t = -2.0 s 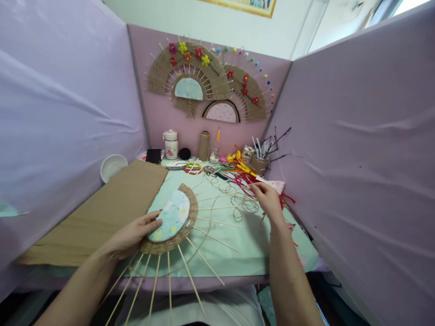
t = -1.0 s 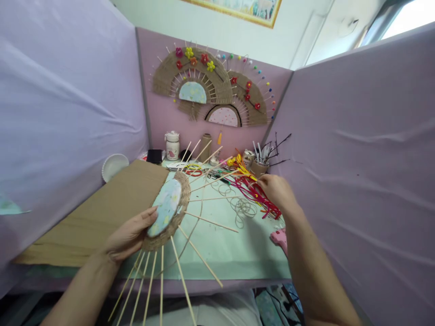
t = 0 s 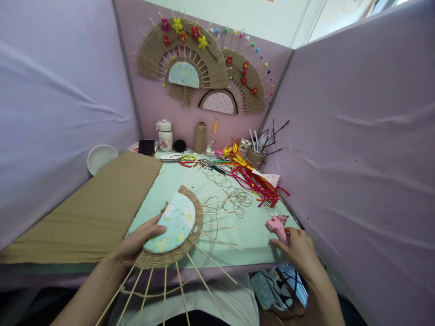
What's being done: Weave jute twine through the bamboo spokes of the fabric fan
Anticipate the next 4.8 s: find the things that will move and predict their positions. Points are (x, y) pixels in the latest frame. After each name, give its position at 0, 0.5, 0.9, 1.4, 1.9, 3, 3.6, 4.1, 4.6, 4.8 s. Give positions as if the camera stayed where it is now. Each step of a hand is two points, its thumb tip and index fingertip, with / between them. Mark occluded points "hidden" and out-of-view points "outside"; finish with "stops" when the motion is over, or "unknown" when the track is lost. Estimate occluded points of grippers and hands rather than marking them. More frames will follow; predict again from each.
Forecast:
pink hot glue gun: (279, 228) (284, 218) (259, 214) (236, 217) stops
right hand: (274, 237)/(283, 230) (284, 226)/(282, 221) (261, 219)/(250, 222) (241, 223)/(236, 230) (240, 222)/(237, 233) stops

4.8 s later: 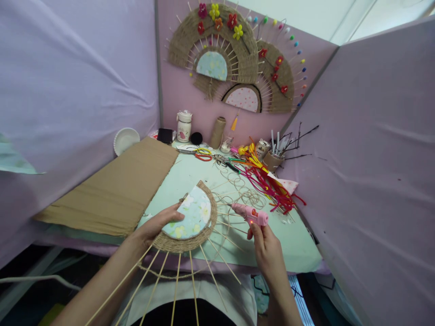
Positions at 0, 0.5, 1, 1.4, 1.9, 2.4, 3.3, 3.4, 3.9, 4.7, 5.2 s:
fabric fan with bamboo spokes: (191, 221) (191, 221) (191, 221) (192, 219) (187, 214) (186, 218) (186, 218) (187, 218) (182, 217) (178, 211) (182, 213)
pink hot glue gun: (252, 216) (252, 217) (252, 217) (289, 219) (285, 229) (288, 236) stops
loose jute twine strand: (245, 197) (245, 197) (245, 197) (245, 197) (245, 197) (245, 197) (232, 199) (232, 199) (229, 196) (226, 185) (225, 187)
left hand: (185, 217)/(192, 202) (185, 216)/(192, 202) (185, 216)/(192, 203) (184, 215)/(190, 200) (180, 208)/(189, 202) (177, 211)/(186, 200) (178, 214)/(187, 202) (179, 214)/(189, 202) (174, 213)/(185, 199) (170, 208)/(181, 201) (173, 209)/(182, 198)
right hand: (254, 223)/(250, 235) (254, 223)/(250, 235) (254, 223)/(250, 233) (285, 227)/(278, 223) (283, 231)/(293, 231) (240, 196)/(236, 187) (227, 194)/(224, 196) (227, 194)/(224, 196) (222, 195)/(218, 195) (234, 196)/(231, 180) (225, 187)/(228, 178)

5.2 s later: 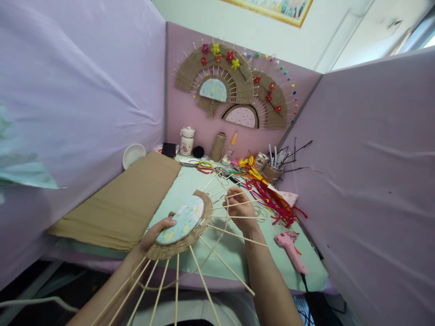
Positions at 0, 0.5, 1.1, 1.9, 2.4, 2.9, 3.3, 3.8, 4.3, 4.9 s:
fabric fan with bamboo spokes: (186, 226) (187, 227) (187, 228) (188, 227) (188, 227) (188, 228) (188, 228) (189, 227) (205, 216) (204, 214)
pink hot glue gun: (290, 250) (290, 250) (290, 250) (290, 250) (290, 250) (290, 250) (290, 250) (288, 245) (287, 242) (309, 223)
loose jute twine strand: (228, 201) (229, 204) (229, 206) (230, 207) (230, 207) (230, 207) (230, 207) (246, 215) (235, 212) (235, 212)
left hand: (177, 223)/(185, 211) (179, 225)/(193, 218) (179, 224)/(195, 216) (180, 225)/(194, 219) (179, 225)/(194, 220) (179, 225)/(195, 220) (179, 225)/(195, 220) (180, 224)/(195, 218) (196, 214)/(204, 207) (201, 218)/(210, 216)
right hand: (227, 200)/(230, 192) (224, 204)/(229, 199) (223, 205)/(229, 203) (225, 205)/(230, 200) (224, 206)/(229, 204) (224, 205)/(228, 204) (223, 205)/(228, 203) (257, 221)/(258, 212) (285, 246)/(292, 242) (303, 230)/(289, 222)

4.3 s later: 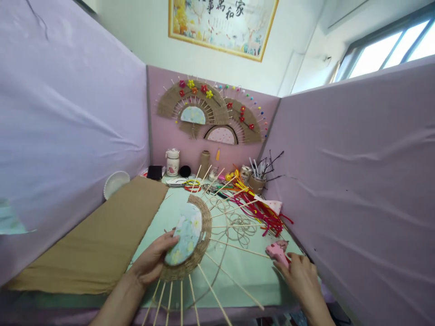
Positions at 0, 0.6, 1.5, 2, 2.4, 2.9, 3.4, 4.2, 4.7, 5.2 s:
fabric fan with bamboo spokes: (192, 239) (192, 237) (193, 247) (193, 253) (193, 253) (193, 253) (193, 253) (193, 253) (192, 254) (185, 249)
pink hot glue gun: (278, 254) (287, 231) (243, 232) (244, 238) (241, 237) (241, 237) (241, 237) (240, 236) (263, 233) (279, 256)
left hand: (182, 238)/(190, 229) (188, 241)/(197, 238) unknown
right hand: (276, 258)/(284, 253) (283, 238)/(273, 232) (244, 238)/(230, 238) (248, 247)/(233, 242) (245, 245)/(232, 242) (243, 246)/(231, 241) (244, 247)/(233, 243) (243, 246)/(233, 241) (261, 238)/(261, 241) (270, 251)/(276, 244)

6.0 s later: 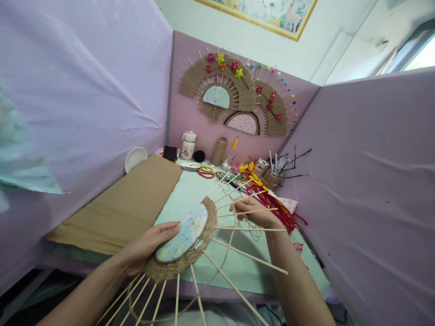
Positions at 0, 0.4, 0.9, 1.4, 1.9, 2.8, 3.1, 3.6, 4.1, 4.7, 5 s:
fabric fan with bamboo spokes: (189, 240) (186, 242) (190, 247) (190, 243) (195, 221) (210, 231) (209, 232) (205, 233) stops
loose jute twine strand: (237, 213) (248, 211) (248, 211) (236, 213) (233, 208) (241, 213) (243, 215) (252, 218) stops
left hand: (183, 228)/(187, 227) (180, 230)/(186, 230) (183, 233)/(190, 233) (185, 230)/(188, 228) (188, 212)/(189, 211) (200, 234)/(199, 232) (204, 202)/(203, 204) (210, 192)/(212, 193) stops
right hand: (234, 201)/(232, 209) (252, 189)/(251, 186) (249, 185)/(249, 183) (227, 196)/(228, 194) (234, 199)/(234, 195) unknown

